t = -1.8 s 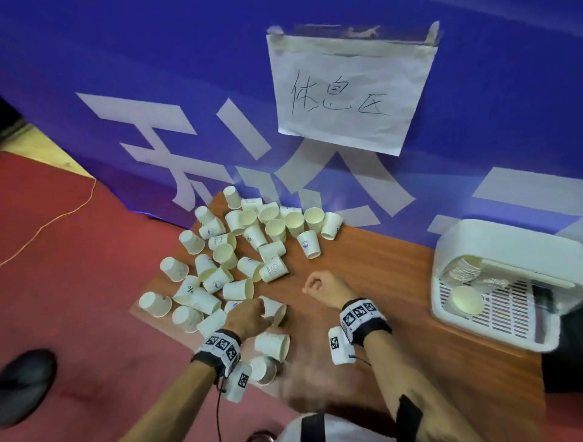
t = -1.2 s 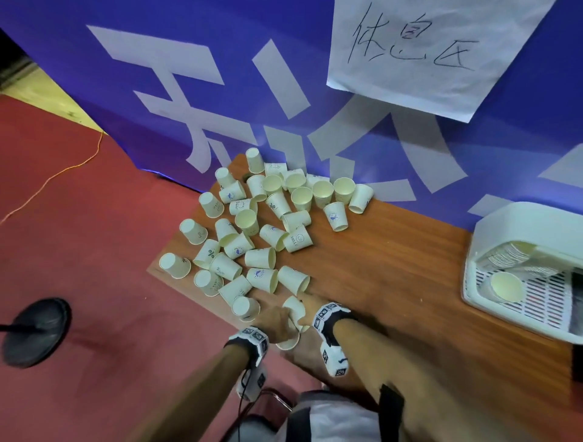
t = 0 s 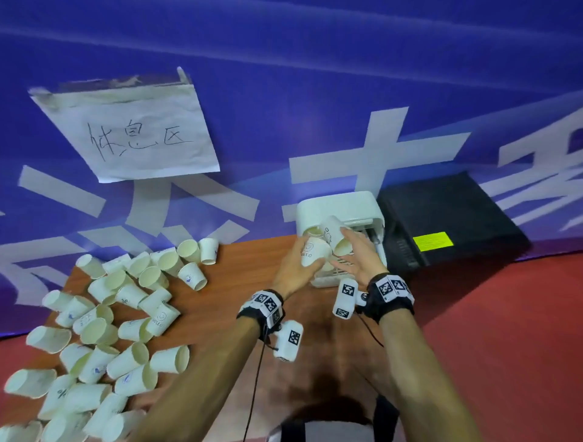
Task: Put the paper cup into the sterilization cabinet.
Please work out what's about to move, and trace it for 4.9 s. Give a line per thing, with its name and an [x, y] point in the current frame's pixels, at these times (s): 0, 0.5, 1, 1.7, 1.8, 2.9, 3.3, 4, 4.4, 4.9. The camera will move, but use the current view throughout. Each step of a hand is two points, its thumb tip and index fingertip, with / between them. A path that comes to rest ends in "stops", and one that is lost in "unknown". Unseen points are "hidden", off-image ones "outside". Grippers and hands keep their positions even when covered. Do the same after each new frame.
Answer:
white paper cup: [315, 252] [349, 257] [328, 270] [312, 242] [317, 241] [328, 259] hidden hidden hidden hidden
white paper cup: [335, 234] [364, 229] [359, 236] [365, 235] [367, 233] [354, 239] [327, 259] [321, 262] [323, 262] [325, 263]
left hand: [325, 260]/[314, 238] [367, 258]/[340, 245] [328, 260]/[321, 263] [317, 253]/[310, 263] [322, 252]/[316, 261] [322, 273]/[320, 277] [312, 275]/[323, 268] [299, 277]/[314, 259] [258, 283]/[263, 278] [179, 350]/[167, 342]
right hand: [338, 230]/[341, 232] [370, 224]/[367, 226] [368, 228]/[368, 233] [356, 240]/[367, 227] [357, 238]/[368, 226] [345, 249]/[351, 232] [323, 271]/[320, 246] [314, 272]/[324, 249] [308, 263]/[308, 248] [222, 318]/[222, 307]

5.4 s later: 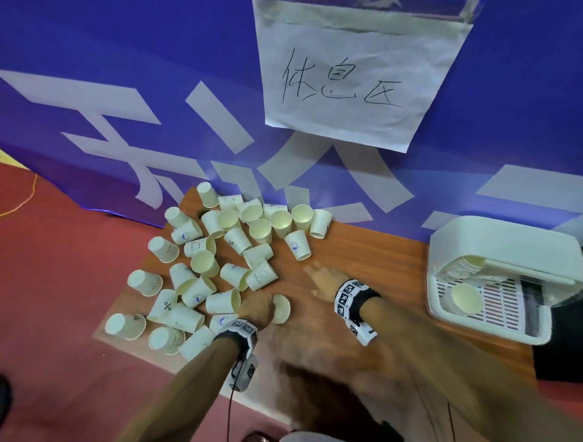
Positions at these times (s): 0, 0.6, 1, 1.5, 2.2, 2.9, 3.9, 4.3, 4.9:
white paper cup: [278, 309] [276, 265] [296, 272] [355, 279] [466, 292] [467, 297] hidden hidden hidden
white paper cup: [298, 244] [300, 260] [326, 266] [396, 267] [545, 295] [531, 292] [456, 298] [458, 300] [468, 298]
left hand: [271, 301]/[267, 308] [266, 263]/[261, 273] [290, 267]/[283, 283] [348, 281]/[341, 287] [464, 286]/[455, 298] [464, 298]/[459, 305] [455, 308]/[477, 280] [448, 313]/[463, 288] [366, 292]/[357, 286]
right hand: [315, 291]/[308, 270] [303, 255]/[300, 249] [326, 270]/[331, 264] [395, 270]/[415, 284] [554, 305]/[548, 311] [543, 297]/[545, 318] [456, 318]/[458, 307] [459, 317]/[461, 307] [413, 282]/[421, 289]

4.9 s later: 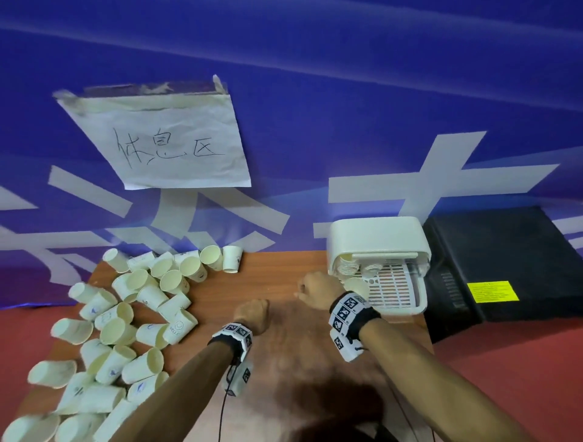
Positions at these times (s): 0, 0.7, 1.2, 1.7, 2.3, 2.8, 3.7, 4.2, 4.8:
white paper cup: [192, 268] [192, 268] [195, 278] [198, 284] [201, 275] [260, 274] [358, 279] [361, 285] [363, 299]
white paper cup: [231, 258] [231, 258] [228, 256] [229, 261] [237, 256] [292, 264] [404, 278] [400, 273] [361, 279]
left hand: [269, 312]/[263, 309] [188, 291]/[193, 278] [192, 288]/[198, 285] [199, 297]/[201, 296] [205, 288]/[214, 280] [257, 283]/[270, 265] [355, 294]/[357, 292] [356, 299]/[356, 301] [354, 297]/[355, 294]
right hand: [297, 292]/[306, 295] [243, 300]/[245, 280] [217, 264]/[221, 248] [230, 270]/[233, 260] [237, 257]/[235, 257] [296, 269]/[304, 252] [409, 290]/[414, 294] [403, 284]/[408, 289] [363, 292]/[371, 299]

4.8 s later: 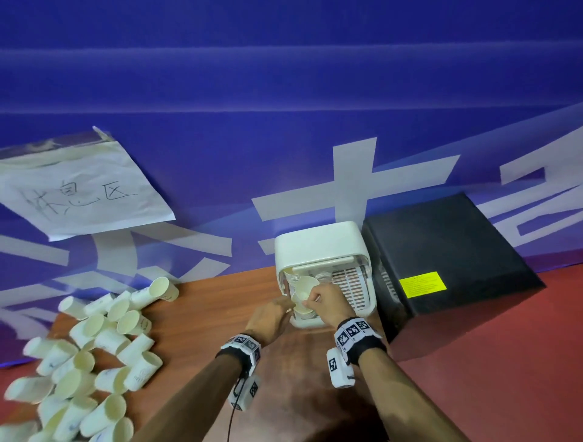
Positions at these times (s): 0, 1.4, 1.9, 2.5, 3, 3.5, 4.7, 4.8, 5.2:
white paper cup: [142, 370] [142, 370] [136, 369] [155, 351] [156, 358] [165, 344] [300, 291] [302, 288] [308, 289]
white paper cup: [164, 289] [164, 289] [164, 289] [164, 289] [166, 289] [174, 309] [339, 263] [336, 259] [327, 268]
left hand: [294, 311]/[298, 307] [156, 374]/[163, 366] [141, 377]/[146, 364] [140, 356]/[144, 356] [152, 364]/[146, 365] [155, 354]/[156, 355] [300, 303]/[295, 306] [300, 301]/[298, 304] [302, 305]/[302, 306]
right hand: [303, 304]/[311, 310] [228, 356]/[237, 354] [220, 351]/[230, 345] [174, 323]/[170, 313] [167, 308]/[167, 295] [173, 314]/[171, 310] [334, 271]/[352, 288] [332, 269]/[349, 286] [325, 278]/[339, 289]

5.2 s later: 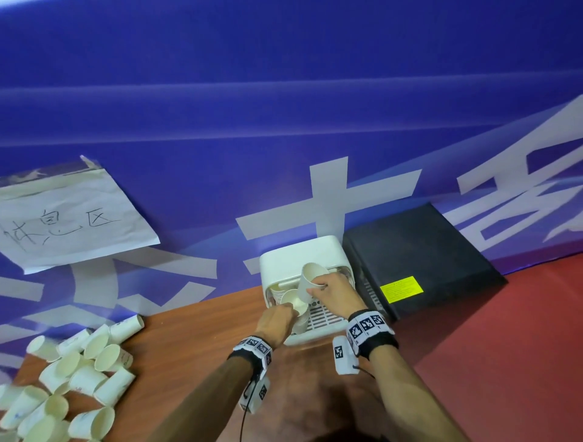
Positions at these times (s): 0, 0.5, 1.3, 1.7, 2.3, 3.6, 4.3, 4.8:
white paper cup: [294, 304] [295, 317] hidden hidden hidden hidden hidden hidden
white paper cup: [312, 281] [305, 289] [295, 311] [290, 312] [296, 311] stops
white paper cup: hidden hidden hidden outside outside outside [57, 424] [96, 372]
white paper cup: [113, 358] [113, 358] [113, 358] [113, 358] [113, 358] [113, 358] [132, 350] [150, 330]
left hand: [289, 321]/[289, 322] [295, 326]/[290, 331] [266, 329]/[287, 309] [260, 333]/[280, 308] [192, 370]/[197, 364] outside [63, 424]/[59, 426] [101, 372]/[100, 376]
right hand: [310, 290]/[324, 299] [302, 288]/[323, 304] [292, 327]/[296, 331] [284, 321]/[285, 318] [229, 331]/[229, 334] [89, 404]/[91, 392] [123, 377]/[131, 361] [140, 350]/[142, 335]

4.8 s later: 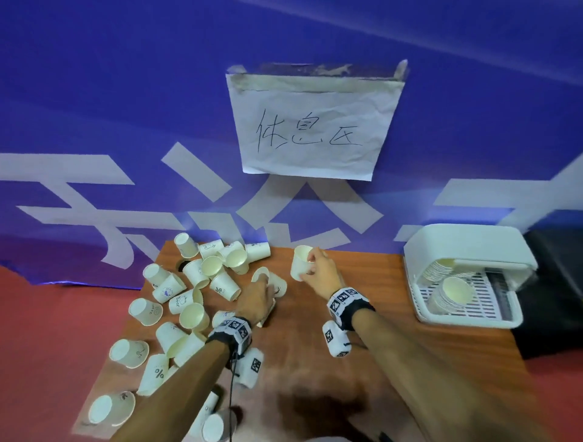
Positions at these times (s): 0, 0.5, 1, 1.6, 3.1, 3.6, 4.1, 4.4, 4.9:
white paper cup: [270, 283] [348, 265] [448, 272] [483, 276] [469, 304] hidden hidden hidden hidden
white paper cup: [302, 262] [373, 253] [500, 264] [541, 270] [465, 280] [446, 294] [450, 292] [456, 290] [456, 290]
left hand: [272, 284]/[268, 287] [352, 275]/[350, 284] [445, 284]/[443, 289] [481, 288]/[472, 294] [452, 309]/[463, 308] [430, 302]/[460, 284] [419, 303]/[442, 283] [386, 309]/[384, 309] [250, 353]/[254, 347]
right hand: [303, 276]/[308, 264] [380, 256]/[395, 262] [529, 257]/[525, 269] [561, 260]/[564, 277] [474, 290]/[496, 304] [455, 315]/[453, 303] [462, 297]/[460, 289] [422, 268]/[434, 282] [326, 330]/[323, 327]

